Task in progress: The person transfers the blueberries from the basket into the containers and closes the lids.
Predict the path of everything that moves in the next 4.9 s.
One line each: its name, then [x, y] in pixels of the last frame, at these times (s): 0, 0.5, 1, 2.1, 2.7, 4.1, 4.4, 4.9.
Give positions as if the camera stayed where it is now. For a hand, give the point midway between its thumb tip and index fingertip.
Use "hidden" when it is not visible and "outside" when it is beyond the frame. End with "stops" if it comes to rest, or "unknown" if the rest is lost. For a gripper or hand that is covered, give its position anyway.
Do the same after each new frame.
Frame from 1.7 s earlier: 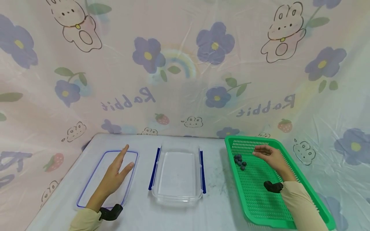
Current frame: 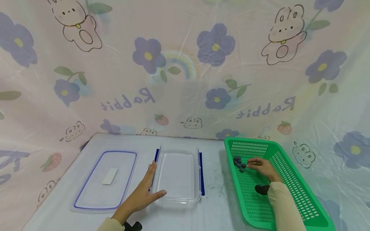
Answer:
dark round blueberry: [243, 166] [243, 166] [243, 165] [248, 156] [247, 150] [192, 136] [181, 138] [170, 150]
right hand: [250, 165] [247, 166] [247, 166] [249, 156] [249, 150] [194, 137] [181, 140] [171, 151]

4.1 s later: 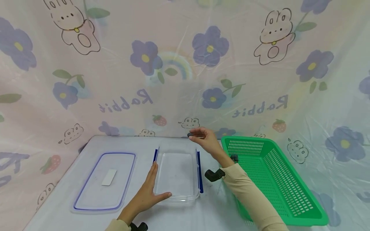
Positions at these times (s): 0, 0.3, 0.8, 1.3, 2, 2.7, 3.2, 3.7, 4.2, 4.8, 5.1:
dark round blueberry: [190, 135] [178, 137] [168, 149] [166, 157] [165, 159] stops
right hand: [191, 136] [179, 139] [169, 150] [167, 159] [167, 160] [166, 149] [170, 145] [187, 146] [206, 143] [236, 141] [240, 152]

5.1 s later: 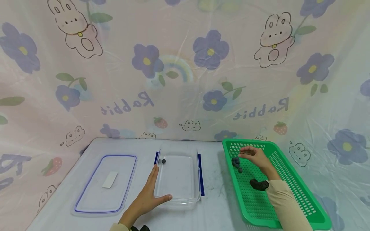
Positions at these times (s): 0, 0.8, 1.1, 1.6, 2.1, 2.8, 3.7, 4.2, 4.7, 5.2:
dark round blueberry: [240, 170] [240, 170] [240, 170] [241, 166] [241, 158] [236, 151] [204, 147] [183, 146] [171, 148] [170, 153]
right hand: [242, 154] [244, 168] [242, 171] [243, 168] [245, 159] [238, 151] [206, 149] [186, 149] [173, 149] [172, 154]

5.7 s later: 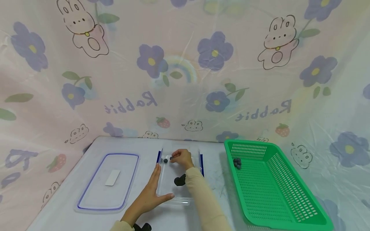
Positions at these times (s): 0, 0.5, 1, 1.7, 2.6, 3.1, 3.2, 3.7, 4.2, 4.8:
right hand: [173, 160] [173, 163] [172, 162] [170, 154] [180, 155] [192, 152] [195, 151] [222, 144] [243, 142] [246, 156]

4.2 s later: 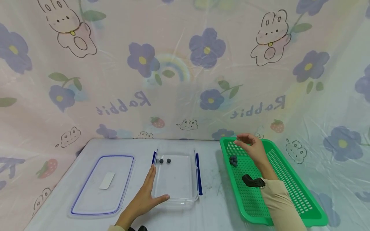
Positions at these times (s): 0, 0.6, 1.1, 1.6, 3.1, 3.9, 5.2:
dark round blueberry: [235, 164] [235, 164] [235, 164] [235, 164] [235, 159] [239, 153] [216, 146]
right hand: [239, 140] [242, 153] [240, 160] [239, 165] [238, 159] [241, 153] [219, 147]

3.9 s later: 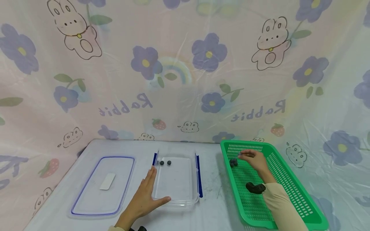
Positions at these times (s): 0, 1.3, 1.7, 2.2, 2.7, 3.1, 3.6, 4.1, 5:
dark round blueberry: [240, 155] [218, 147] [203, 146] [183, 146] [170, 149] [167, 152] [164, 161] [163, 168] [161, 170]
right hand: [242, 155] [220, 149] [205, 149] [184, 148] [172, 150] [168, 153] [166, 162] [163, 170] [163, 167]

